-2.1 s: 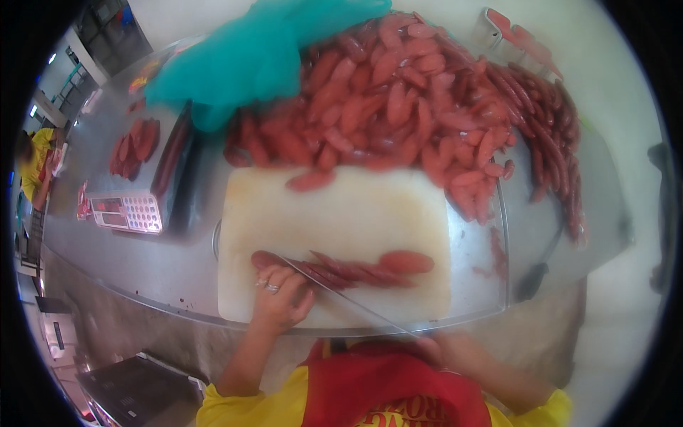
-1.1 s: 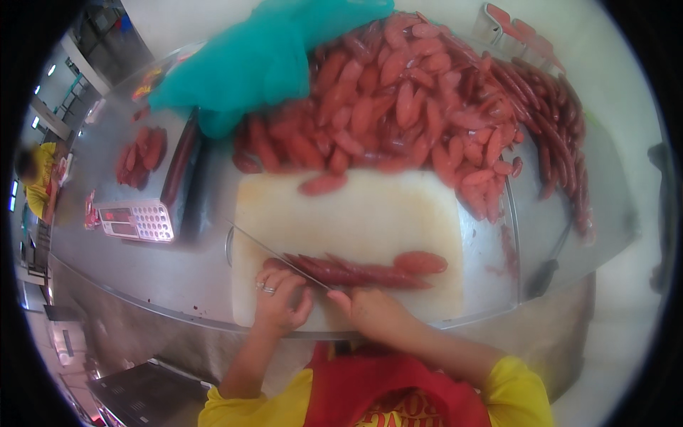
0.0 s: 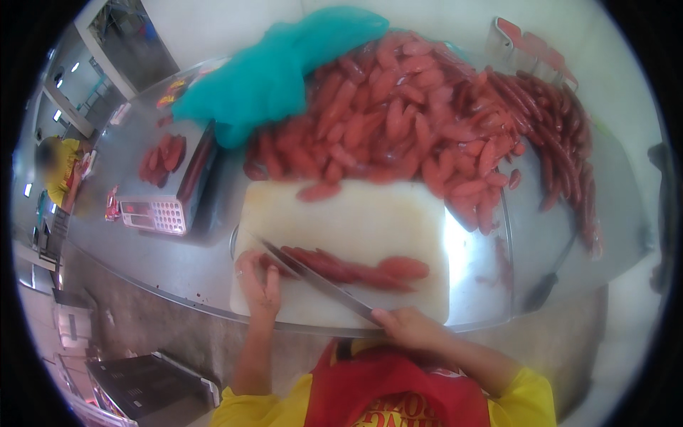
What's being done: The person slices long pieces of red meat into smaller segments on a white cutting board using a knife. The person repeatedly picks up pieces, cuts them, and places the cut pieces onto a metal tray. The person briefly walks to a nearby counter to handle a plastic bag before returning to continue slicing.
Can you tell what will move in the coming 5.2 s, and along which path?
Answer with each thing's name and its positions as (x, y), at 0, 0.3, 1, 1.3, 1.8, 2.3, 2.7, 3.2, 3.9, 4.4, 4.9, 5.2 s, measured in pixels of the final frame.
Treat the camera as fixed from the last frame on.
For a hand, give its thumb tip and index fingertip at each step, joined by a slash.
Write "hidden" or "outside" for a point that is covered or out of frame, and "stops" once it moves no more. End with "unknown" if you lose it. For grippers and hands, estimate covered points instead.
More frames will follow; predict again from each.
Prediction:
long kitchen knife: (333, 290) (450, 271) (472, 214) (528, 208) (563, 206) (577, 271) (585, 261) (446, 260) (443, 307) (415, 290) (391, 282) (426, 315)
red sausage cut into slices: (341, 270) (380, 271) (445, 118) (473, 97) hidden hidden hidden hidden hidden hidden hidden hidden
long red sausage: hidden hidden (559, 158) (559, 158) (559, 158) (563, 169) (571, 148) (370, 281) (364, 281) stops
left hand: (273, 267)/(267, 257) (349, 248)/(346, 235) (458, 135)/(427, 98) (481, 115)/(458, 78) (472, 92)/(462, 75) (560, 157)/(535, 149) (562, 147)/(553, 133) (374, 305)/(368, 270) (398, 300)/(402, 295) (396, 302)/(400, 296) (389, 304)/(394, 299) (382, 301)/(384, 296)
right hand: (376, 308)/(390, 329) (476, 291)/(467, 328) (486, 210)/(476, 254) (537, 220)/(521, 254) (571, 235)/(560, 256) (574, 314)/(557, 325) (577, 306)/(558, 314) (489, 308)/(476, 323) (496, 329)/(507, 335) (458, 315)/(467, 324) (428, 306)/(438, 315) (477, 342)/(488, 349)

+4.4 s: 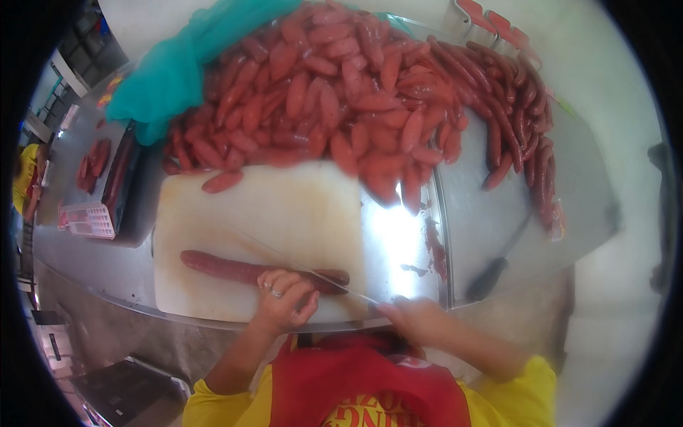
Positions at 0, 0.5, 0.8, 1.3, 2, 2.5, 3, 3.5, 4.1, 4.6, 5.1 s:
long kitchen knife: (331, 281) (303, 272) (346, 308) (319, 297) (318, 309) (306, 304) (266, 277) (250, 274) (265, 292) (277, 306) (263, 292)
long red sausage: (265, 274) (263, 274) (263, 274) (261, 274) (261, 275) (259, 271) (258, 268) (258, 268) (256, 269) (252, 269) (249, 267)
left hand: (310, 294)/(310, 289) (303, 296)/(304, 292) (296, 294)/(294, 289) (286, 294)/(282, 288) (272, 294)/(267, 286) (258, 288)/(251, 281) (250, 286)/(245, 277) (246, 286)/(240, 277) (234, 284)/(230, 277) (219, 282)/(211, 274) (208, 274)/(199, 267)
right hand: (379, 309)/(396, 316) (344, 299)/(363, 306) (404, 339)/(423, 344) (373, 331)/(392, 338) (367, 340)/(389, 346) (361, 343)/(385, 345) (307, 307)/(332, 311) (286, 304)/(312, 312) (289, 315)/(318, 324) (319, 342)/(351, 346) (300, 320)/(331, 331)

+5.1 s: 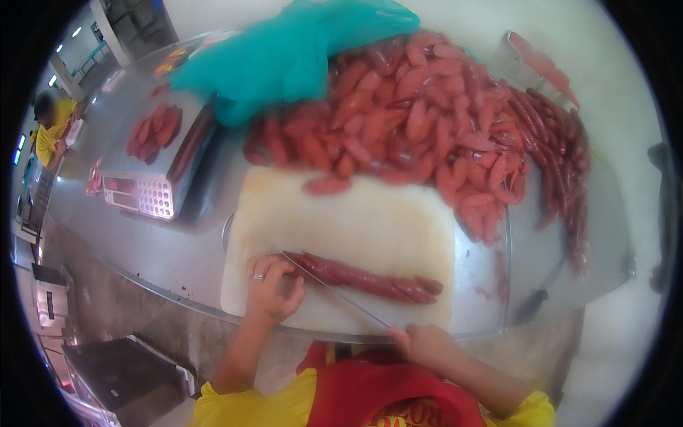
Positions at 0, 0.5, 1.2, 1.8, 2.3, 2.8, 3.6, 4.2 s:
long kitchen knife: (350, 302) (356, 313) (338, 292) (448, 319) (483, 225) (553, 255) (563, 248) (559, 252)
long red sausage: (354, 278) (351, 279) (355, 276) (401, 279) (457, 133) (469, 95) hidden hidden
left hand: (294, 279)/(290, 271) (290, 283)/(289, 274) (284, 271)/(279, 262) (410, 285)/(373, 258) (447, 155)/(427, 108) (475, 93)/(471, 73) (508, 122)/(498, 120) (501, 121)/(488, 110)
right hand: (391, 332)/(410, 343) (416, 357)/(434, 362) (380, 317)/(398, 334) (470, 329)/(464, 359) (501, 236)/(479, 278) (556, 290)/(533, 314) (567, 288)/(554, 302) (563, 293)/(548, 309)

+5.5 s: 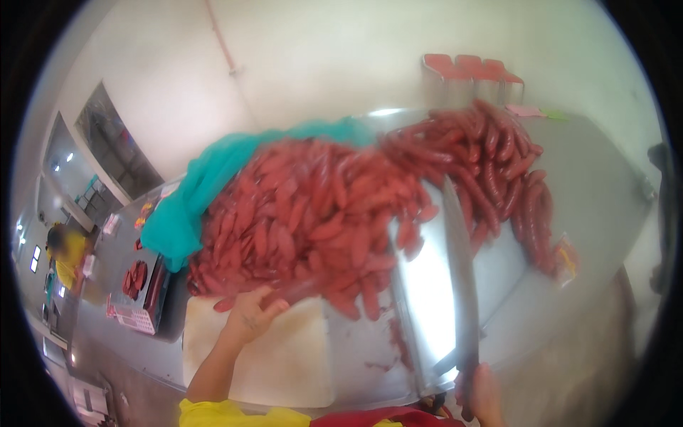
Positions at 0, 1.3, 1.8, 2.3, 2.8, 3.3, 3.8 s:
long kitchen knife: (464, 294) (287, 354) (318, 375) (325, 390) (291, 367) (264, 351) (274, 362)
long red sausage: (275, 296) (249, 353) stops
left hand: (287, 303)/(275, 301) (282, 367)/(271, 364) (283, 367)/(271, 362) (274, 367)/(265, 361) (266, 365)/(257, 359) (263, 366)/(253, 360) (260, 365)/(251, 358)
right hand: (478, 362)/(455, 384) (315, 372)/(343, 375) (358, 400)/(386, 407) (364, 423)/outside (332, 397)/(360, 400) (284, 368)/(309, 373) (290, 376)/(315, 385)

